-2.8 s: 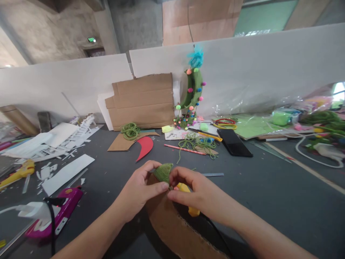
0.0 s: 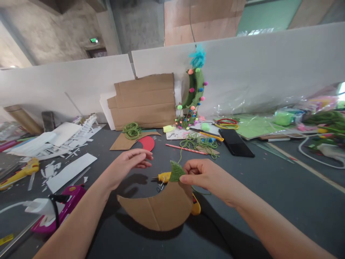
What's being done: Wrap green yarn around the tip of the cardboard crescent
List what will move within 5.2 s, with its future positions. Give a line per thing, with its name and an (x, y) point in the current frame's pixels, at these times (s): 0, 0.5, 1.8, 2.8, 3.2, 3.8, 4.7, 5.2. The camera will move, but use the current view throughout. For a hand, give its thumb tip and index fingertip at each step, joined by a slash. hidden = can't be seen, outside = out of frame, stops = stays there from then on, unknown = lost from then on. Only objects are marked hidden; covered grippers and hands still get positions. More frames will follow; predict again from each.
brown cardboard crescent: (161, 213) (157, 221) (156, 221) (141, 186) (136, 175) (148, 186) (147, 188) (146, 188)
yellow hot glue gun: (189, 193) (189, 193) (189, 193) (181, 182) (178, 157) (194, 161) (182, 176) (182, 176)
green yarn: (176, 172) (170, 178) (169, 176) (146, 154) (138, 146) (148, 154) stops
left hand: (150, 156)/(156, 158) (166, 186)/(167, 192) (166, 185)/(164, 189) (144, 160)/(138, 166) (137, 152)/(136, 157) (149, 159)/(148, 164) stops
right hand: (180, 177)/(190, 180) (173, 184)/(182, 187) (175, 182)/(178, 186) (179, 180)/(194, 186) (182, 165)/(186, 168) (181, 170)/(180, 171) (174, 178)/(182, 186) (173, 179)/(179, 186)

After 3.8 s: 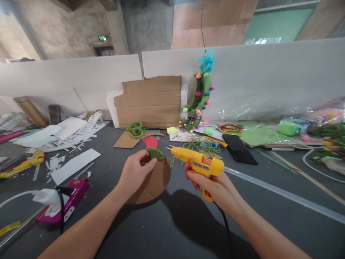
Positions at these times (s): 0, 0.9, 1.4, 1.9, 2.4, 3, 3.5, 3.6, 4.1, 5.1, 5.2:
brown cardboard crescent: (153, 185) (152, 187) (151, 187) (151, 187) (151, 187) (149, 182) (140, 174) (143, 178) (161, 213) (163, 217) (163, 215)
yellow hot glue gun: (202, 163) (188, 177) (188, 177) (188, 178) (189, 177) (200, 158) (185, 184) (183, 184) (195, 201) stops
green yarn: (155, 153) (154, 152) (154, 152) (154, 153) (154, 153) (150, 150) (142, 145) (146, 148) (170, 172) stops
left hand: (155, 159)/(154, 164) (154, 159)/(153, 163) (154, 159)/(152, 163) (154, 158)/(153, 163) (154, 159)/(153, 163) (150, 155)/(147, 161) (142, 149)/(139, 155) (146, 152)/(143, 158) (167, 180)/(162, 185) (172, 178)/(167, 183) (172, 179)/(170, 182)
right hand: (188, 172)/(186, 173) (179, 179)/(187, 188) (179, 180)/(184, 187) (179, 180)/(185, 188) (179, 180)/(184, 187) (193, 170)/(187, 166) (184, 186)/(199, 200) (182, 185)/(201, 200) (181, 181)/(182, 178) (183, 177)/(182, 181) (182, 177)/(180, 180)

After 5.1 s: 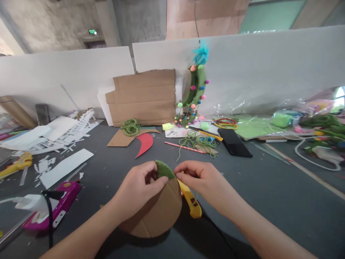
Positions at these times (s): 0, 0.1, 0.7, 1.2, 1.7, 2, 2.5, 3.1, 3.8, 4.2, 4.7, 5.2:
brown cardboard crescent: (156, 217) (156, 215) (154, 216) (155, 212) (158, 198) (158, 197) (154, 196) (161, 190) (166, 200) (163, 180) (164, 173) (194, 198)
green yarn: (165, 170) (165, 170) (161, 171) (159, 170) (168, 165) (168, 164) (167, 162) (172, 157) (170, 161) (169, 159) (171, 160) (173, 166)
left hand: (165, 176)/(161, 181) (166, 176)/(164, 180) (167, 177)/(163, 182) (168, 176)/(162, 179) (151, 157)/(153, 162) (153, 159)/(150, 171) (153, 158)/(152, 161) (150, 145)/(157, 157) (176, 171)/(171, 163) (176, 182)/(170, 151) (175, 178)/(168, 152) (185, 197)/(183, 159)
right hand: (177, 174)/(176, 178) (176, 174)/(174, 178) (174, 176)/(173, 181) (173, 181)/(171, 184) (180, 172)/(184, 179) (179, 171)/(182, 178) (179, 168)/(183, 174) (181, 162)/(185, 168) (181, 168)/(183, 175) (179, 173)/(177, 182) (181, 171)/(180, 179) (184, 176)/(183, 182)

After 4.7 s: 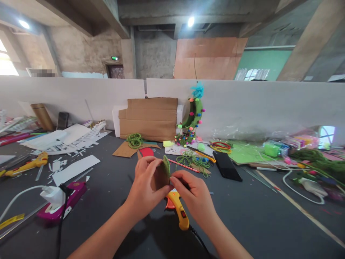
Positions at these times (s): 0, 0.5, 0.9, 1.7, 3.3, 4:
brown cardboard crescent: (160, 178) (178, 196) (176, 195) (167, 165) (155, 180) (160, 191)
yellow hot glue gun: (176, 201) (176, 201) (176, 201) (176, 201) (196, 186) (182, 197)
green yarn: (166, 169) (166, 173) (166, 174) (151, 158) (138, 171) (146, 174)
left hand: (167, 184)/(164, 163) (172, 194)/(174, 168) (166, 189)/(173, 167) (156, 165)/(157, 160) (139, 173)/(143, 169) (148, 184)/(151, 180)
right hand: (172, 178)/(171, 185) (173, 181)/(172, 185) (172, 182)/(172, 186) (182, 167)/(182, 168) (186, 193)/(185, 187) (171, 205)/(170, 199)

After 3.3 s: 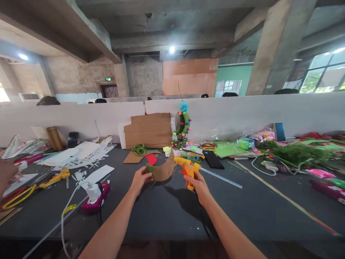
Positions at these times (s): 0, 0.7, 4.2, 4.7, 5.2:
brown cardboard crescent: (162, 173) (167, 177) (169, 185) (169, 186) (167, 179)
yellow hot glue gun: (189, 168) (180, 175) (178, 181) (182, 177) (187, 174)
green yarn: (149, 168) (157, 168) (158, 174) (158, 174) (155, 173)
left hand: (151, 169)/(153, 167) (159, 174)/(160, 171) (160, 180)/(161, 175) (160, 180)/(161, 175) (158, 178)/(158, 172)
right hand: (184, 174)/(183, 172) (175, 182)/(175, 181) (171, 184)/(170, 183) unknown

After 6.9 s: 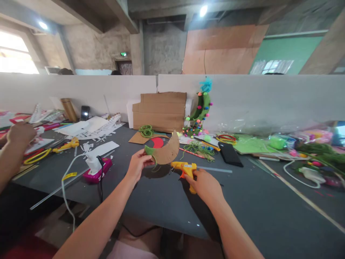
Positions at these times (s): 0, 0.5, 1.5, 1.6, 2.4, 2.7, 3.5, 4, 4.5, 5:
brown cardboard crescent: (165, 154) (170, 154) (167, 183) (167, 184) (167, 183) (166, 187) (161, 191) (161, 191) (161, 190) (161, 194)
green yarn: (149, 151) (156, 154) (158, 161) stops
left hand: (152, 156)/(153, 152) (157, 162)/(158, 155) (156, 167)/(161, 158) (156, 167)/(161, 158) (158, 166)/(163, 158) (162, 165)/(163, 159) (156, 163)/(161, 159) (156, 161)/(158, 162) (162, 166)/(160, 162) (162, 168)/(159, 163)
right hand: (186, 174)/(191, 180) (162, 166)/(161, 167) (167, 167)/(165, 167) (167, 168)/(164, 167) (167, 166)/(166, 169) (166, 166)/(165, 169) (164, 168)/(163, 172) stops

